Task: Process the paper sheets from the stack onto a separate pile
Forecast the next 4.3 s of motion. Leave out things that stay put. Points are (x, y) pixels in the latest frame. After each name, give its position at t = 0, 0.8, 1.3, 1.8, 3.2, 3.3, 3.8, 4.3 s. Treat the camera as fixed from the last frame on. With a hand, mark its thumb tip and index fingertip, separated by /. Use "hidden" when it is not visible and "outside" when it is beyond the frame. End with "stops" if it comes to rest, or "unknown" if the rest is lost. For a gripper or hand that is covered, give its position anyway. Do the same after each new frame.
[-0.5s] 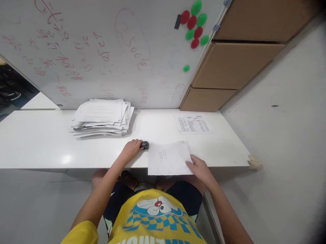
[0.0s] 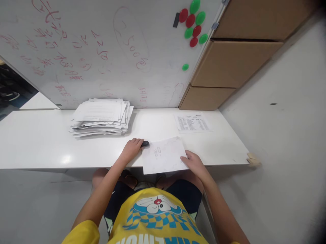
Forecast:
white sheets with small diagram: (164, 156) (166, 158) (166, 157) (194, 121) stops
white sheets with faint print: hidden hidden hidden hidden (137, 137) (148, 147) (170, 159) (164, 158)
left hand: (143, 147)/(143, 141) (142, 146)/(148, 140) (141, 146)/(148, 140) (142, 146)/(147, 137) (142, 148)/(149, 143) (149, 154)/(157, 150) (110, 126)/(113, 121) (173, 172)/(174, 166)
right hand: (181, 157)/(178, 156) (181, 160)/(178, 157) (181, 159)/(178, 156) (211, 122)/(207, 120) (155, 142)/(152, 140) (152, 142)/(152, 138) (179, 157)/(179, 153) unknown

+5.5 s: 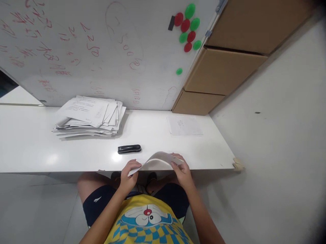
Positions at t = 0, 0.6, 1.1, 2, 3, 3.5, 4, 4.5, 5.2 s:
black stapler: (129, 149) (136, 149) (135, 147) (137, 145) (135, 147) (125, 149) stops
white sheets with faint print: (156, 161) (157, 154) (162, 155) (153, 156) (184, 124) stops
white sheets with text paragraphs: (84, 110) (84, 110) (84, 110) (84, 110) (84, 110) (81, 109) (110, 123) (116, 116) (155, 134)
left hand: (137, 166)/(139, 165) (136, 152)/(138, 143) (134, 149)/(138, 143) (133, 148)/(141, 143) (131, 149)/(137, 143) (99, 127)/(95, 117) (114, 139)/(123, 137) (91, 131)/(87, 117) (84, 122)/(85, 125)
right hand: (170, 159)/(168, 155) (174, 154)/(172, 153) (175, 154)/(173, 152) (170, 153)/(167, 153) (195, 122)/(199, 118) (205, 128)/(208, 121) (132, 134)/(133, 137) (129, 122)/(131, 119) (167, 140)/(168, 137)

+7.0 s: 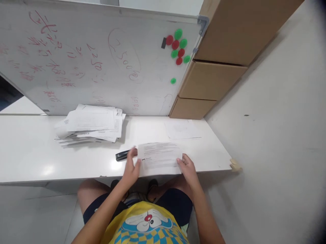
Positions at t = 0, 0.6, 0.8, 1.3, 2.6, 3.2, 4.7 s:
black stapler: (125, 155) (131, 154) (130, 152) (132, 152) (129, 154) stops
white sheets with text paragraphs: (159, 157) (157, 161) (156, 162) (158, 162) (186, 136) (184, 130) (184, 129)
left hand: (139, 158)/(137, 147) (130, 155)/(131, 153) (130, 154)/(131, 151) (131, 154)/(132, 153) (151, 146)/(154, 144) (175, 137)/(171, 130) (110, 140)/(106, 129)
right hand: (176, 158)/(175, 157) (170, 158)/(168, 155) (170, 158)/(168, 155) (172, 159)/(169, 157) (198, 136)/(196, 135) (193, 132)/(195, 126) (167, 165)/(167, 163)

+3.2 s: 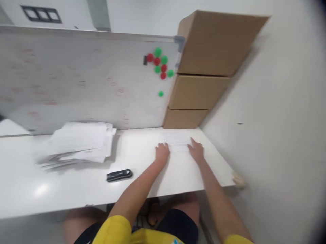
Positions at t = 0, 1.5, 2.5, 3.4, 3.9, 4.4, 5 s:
black stapler: (119, 176) (119, 176) (119, 176) (119, 176) (123, 172) (125, 170) (125, 169)
white sheets with printed table: hidden (146, 187) (160, 184) (166, 201) (153, 184) (151, 182) (148, 185)
left hand: (168, 150)/(165, 142) (97, 159)/(92, 147) (159, 192)/(154, 174) (137, 194)/(140, 192) (122, 178)/(124, 165) (124, 173)/(126, 168) (125, 173)/(127, 167)
right hand: (188, 142)/(190, 136) (160, 185)/(161, 181) (177, 188)/(176, 185) (182, 199)/(184, 196) (171, 181)/(171, 180) (167, 179)/(166, 175) (165, 179)/(163, 176)

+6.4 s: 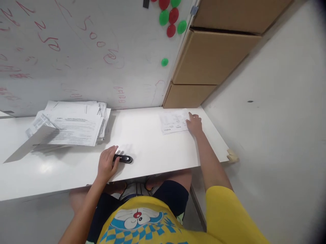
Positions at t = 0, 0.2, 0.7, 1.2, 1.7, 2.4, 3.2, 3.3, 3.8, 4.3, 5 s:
black stapler: (122, 159) (119, 158) (119, 159) (119, 159) (119, 159) (119, 159) (119, 159) (119, 159) (123, 156) (122, 157) (115, 161)
white printed form sheets: (74, 129) (74, 129) (79, 133) (135, 164) (167, 174) (176, 167) (164, 172) (168, 169) (153, 167) (151, 167) (150, 166)
left hand: (118, 157)/(118, 146) (110, 154)/(109, 143) (92, 146)/(89, 131) (142, 178)/(153, 170) (138, 178)/(145, 165) (148, 167)/(146, 154) (135, 172)/(137, 163) (128, 171)/(130, 160) (123, 158)/(122, 154) (124, 160)/(122, 156) (135, 147)/(134, 139)
right hand: (186, 119)/(188, 114) (192, 126)/(198, 119) (186, 162)/(190, 154) (153, 166)/(149, 158) (183, 173)/(182, 167) (188, 168)/(192, 163) (184, 168)/(182, 164) (186, 169)/(185, 164) (168, 163)/(166, 158) (166, 160)/(164, 155) (165, 161)/(163, 156)

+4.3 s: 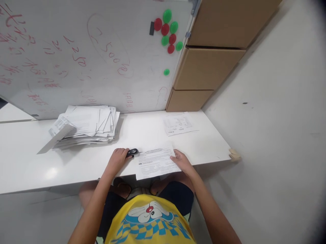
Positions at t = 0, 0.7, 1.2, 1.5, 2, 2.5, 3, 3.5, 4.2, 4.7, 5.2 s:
black stapler: (130, 153) (124, 156) (127, 155) stops
white printed form sheets: (157, 163) (155, 162) (159, 160) (179, 126) stops
white sheet with dense text: hidden hidden hidden (82, 119) (82, 119) (78, 120) (154, 151) (172, 162) (172, 162) (178, 174) (176, 158)
white sheet with round stamp: hidden hidden hidden hidden hidden hidden hidden (85, 118) (82, 116) (158, 155) (174, 153)
left hand: (132, 155)/(130, 152) (142, 144)/(141, 138) (138, 141)/(139, 138) (120, 154)/(123, 150) (105, 154)/(107, 150) (96, 131)/(99, 127) (151, 166)/(160, 160) (92, 124)/(92, 127) (93, 120)/(92, 122) (173, 171)/(174, 171) (154, 156)/(145, 143)
right hand: (170, 156)/(168, 152) (169, 157)/(167, 154) (173, 152)/(171, 149) (192, 124)/(190, 121) (198, 125)/(200, 120) (210, 153)/(215, 152) (170, 154)/(171, 147) (185, 160)/(184, 155) (185, 160)/(184, 155) (181, 162)/(176, 158) (193, 162)/(190, 157)

